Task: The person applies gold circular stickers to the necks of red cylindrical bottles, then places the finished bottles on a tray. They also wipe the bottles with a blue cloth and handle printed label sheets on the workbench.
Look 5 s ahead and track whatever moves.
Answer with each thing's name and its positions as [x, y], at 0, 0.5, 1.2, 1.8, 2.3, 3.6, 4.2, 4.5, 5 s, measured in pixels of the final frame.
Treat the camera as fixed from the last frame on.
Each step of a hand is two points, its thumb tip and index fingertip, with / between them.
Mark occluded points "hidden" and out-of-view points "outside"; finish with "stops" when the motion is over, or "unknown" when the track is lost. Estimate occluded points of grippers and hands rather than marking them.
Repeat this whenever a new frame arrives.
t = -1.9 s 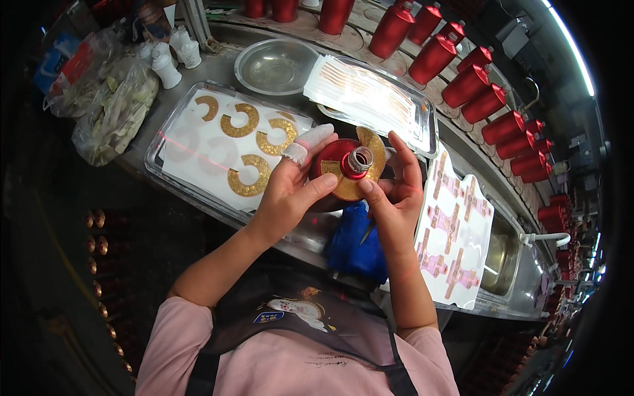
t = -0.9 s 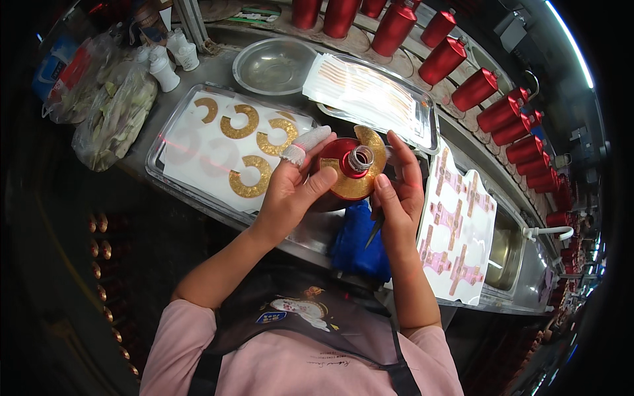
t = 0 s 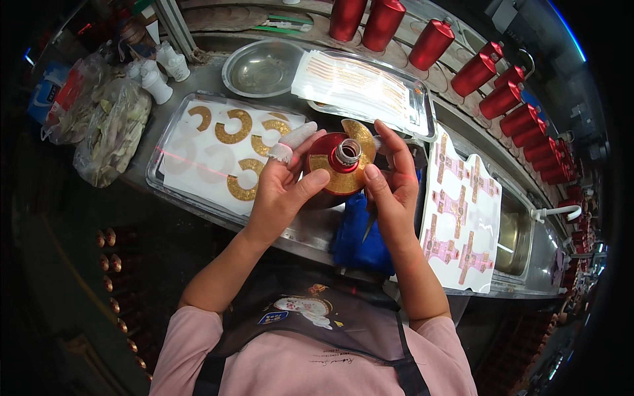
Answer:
red metallic bottle: [334, 169] [333, 167] [332, 167] [333, 168] [334, 167] [329, 160] [323, 175] [326, 178] [328, 181]
gold C-shaped sticker: [354, 173] [351, 171] [350, 171] [351, 172] [352, 171] [335, 163] [331, 180] [331, 181] [335, 189]
dark blue scraper card: [369, 224] [367, 224] [366, 224] [365, 224] [363, 224] [373, 200] [375, 212] [374, 213] [375, 225]
right hand: [361, 169]/[379, 124] [355, 172]/[377, 125] [354, 171]/[374, 123] [350, 170]/[374, 124] [346, 176]/[374, 123] [354, 150]/[358, 106] [354, 166]/[362, 115] [353, 167]/[363, 117] [356, 180]/[358, 145]

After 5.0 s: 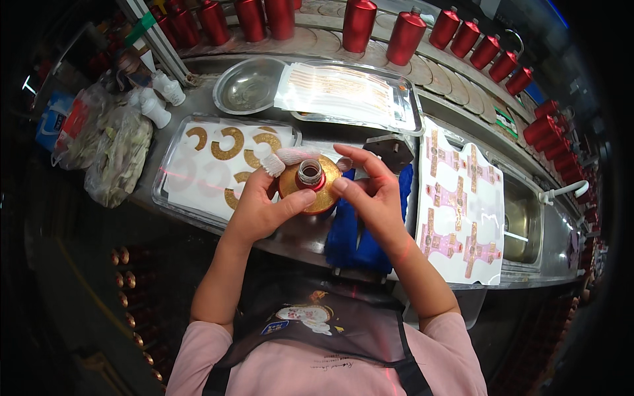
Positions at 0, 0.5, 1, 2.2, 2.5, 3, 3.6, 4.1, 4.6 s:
red metallic bottle: [310, 185] [307, 186] [307, 187] [309, 190] [311, 188] [311, 189] [319, 188] [322, 181] [329, 184]
gold C-shaped sticker: [317, 192] [318, 191] [318, 192] [319, 196] [319, 199] [315, 196] [320, 193] [328, 188] [333, 189]
dark blue scraper card: [361, 224] [357, 224] [358, 233] [345, 153] [359, 150] [348, 204] [340, 210] [324, 217] [341, 207]
left hand: [309, 199]/[312, 156] [319, 196]/[316, 159] [316, 201]/[313, 164] [319, 209]/[308, 154] [322, 208]/[302, 149] [322, 226]/[318, 157] [340, 211]/[319, 160] [351, 203]/[309, 158] [341, 213]/[326, 157]
right hand: [336, 181]/[337, 148] [328, 180]/[323, 161] [329, 192]/[327, 165] [343, 157]/[345, 134] [349, 159]/[355, 137] [355, 217]/[349, 211] [345, 221]/[332, 215] [344, 224]/[326, 216] [353, 211]/[337, 205]

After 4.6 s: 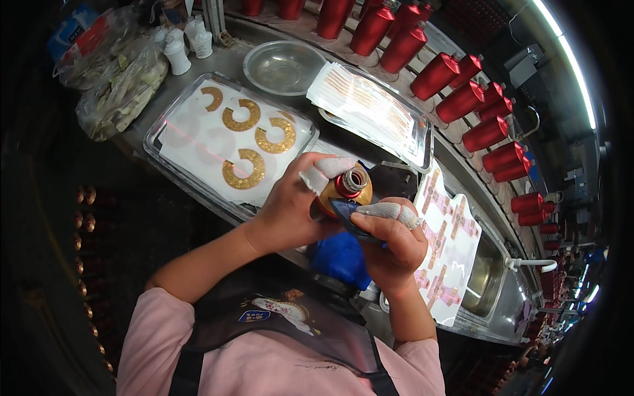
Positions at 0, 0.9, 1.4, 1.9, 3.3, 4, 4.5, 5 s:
red metallic bottle: [344, 192] [344, 192] [334, 190] [325, 193] [313, 202] [313, 201] [323, 191] [327, 187]
gold C-shaped sticker: [346, 198] [344, 199] [340, 201] [321, 200] [314, 216] [313, 218] [325, 200] [329, 196]
dark blue scraper card: [354, 218] [352, 220] [321, 216] [345, 217] [364, 226] [361, 154] [353, 235] [337, 235]
left hand: [343, 222]/[352, 166] [347, 225]/[342, 161] [340, 217]/[321, 166] [337, 225]/[334, 170] [297, 244]/[330, 178] [297, 243]/[325, 171] [326, 227]/[328, 160] [340, 219]/[320, 162]
right hand: [360, 224]/[354, 215] [351, 225]/[352, 218] [325, 242]/[319, 221] [355, 237]/[350, 228] [358, 236]/[367, 218] [350, 170]/[354, 154] [348, 237]/[354, 226] [345, 237]/[341, 229]

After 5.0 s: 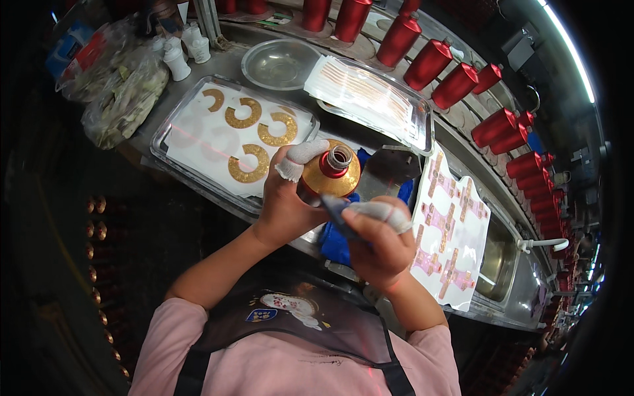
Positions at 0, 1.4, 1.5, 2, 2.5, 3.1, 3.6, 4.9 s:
red metallic bottle: [329, 172] [339, 173] [341, 176] [340, 191] [347, 190] [345, 189] [349, 199] [326, 168]
gold C-shaped sticker: [332, 180] [337, 177] [339, 182] [336, 192] [340, 192] [340, 190] [345, 201] [332, 171]
dark blue scraper card: [341, 216] [347, 200] [347, 224] [375, 150] [389, 169] [384, 191] [342, 142] [326, 235]
left hand: [344, 203]/[320, 147] [357, 198]/[317, 147] [354, 201]/[318, 145] [325, 221]/[340, 154] [344, 224]/[334, 163] [349, 215]/[330, 155] [331, 228]/[336, 150] [340, 206]/[316, 147]
right hand: [350, 218]/[344, 209] [347, 217]/[340, 204] [352, 213]/[354, 197] [366, 146]/[374, 138] [382, 167]/[388, 159] [379, 188]/[390, 179] [336, 145]/[335, 132] [339, 231]/[342, 219]

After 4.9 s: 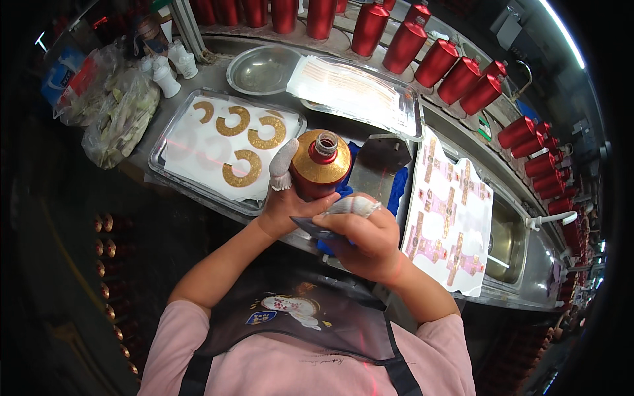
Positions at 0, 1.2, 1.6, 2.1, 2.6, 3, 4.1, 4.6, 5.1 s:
red metallic bottle: [320, 165] [361, 212] [361, 221] [361, 221] [361, 221] [361, 221] [368, 196] stops
gold C-shaped sticker: [322, 167] [388, 164] [387, 166] [387, 166] hidden hidden hidden hidden hidden
dark blue scraper card: [315, 229] hidden [425, 243] [447, 209] [464, 251] [445, 268] [390, 308] stops
thin gold sticker strip: hidden hidden hidden hidden [443, 190] [360, 255] stops
left hand: [333, 201]/[303, 145] [342, 130]/[316, 99] [301, 77]/[282, 63] [333, 67]/[334, 50] [428, 175]/[443, 144] [345, 246]/[349, 221] [354, 248]/[340, 185] [351, 253]/[339, 185] [347, 252]/[338, 189]
right hand: [328, 224]/[328, 211] [376, 244]/[399, 202] [431, 213]/[419, 206] [450, 177]/[444, 184] [454, 200]/[443, 208] [374, 262]/[379, 264] [384, 265]/[387, 270] stops

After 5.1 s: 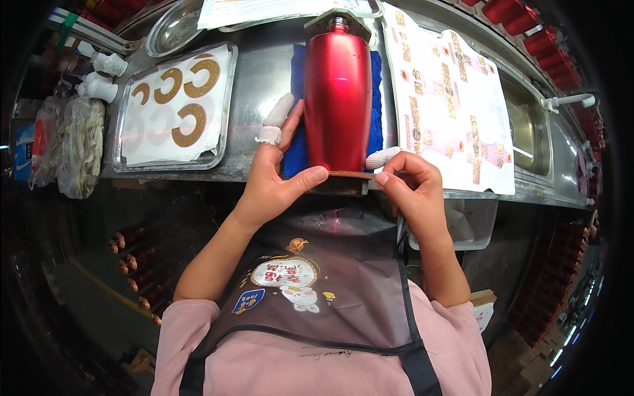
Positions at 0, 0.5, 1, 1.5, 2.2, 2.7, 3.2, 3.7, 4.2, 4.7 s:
dark blue scraper card: [400, 228] [401, 225] [399, 224] [392, 221] [389, 215] [383, 215] [394, 229] [392, 220] [395, 221] [399, 221]
left hand: [325, 170]/[289, 99] [319, 160]/[289, 100] [330, 168]/[293, 102] [320, 191]/[315, 154] [306, 190]/[328, 171] [333, 180]/[353, 169] [308, 190]/[313, 160] [318, 184]/[341, 172] [327, 178]/[332, 141] [306, 188]/[323, 170]
right hand: [376, 177]/[383, 182] [378, 173]/[385, 180] [376, 175]/[382, 181] [372, 173]/[379, 179] [369, 170]/[375, 175] [365, 170]/[369, 173] [370, 182]/[376, 183] [372, 173]/[376, 176] [365, 176]/[371, 177] [378, 176]/[383, 178]

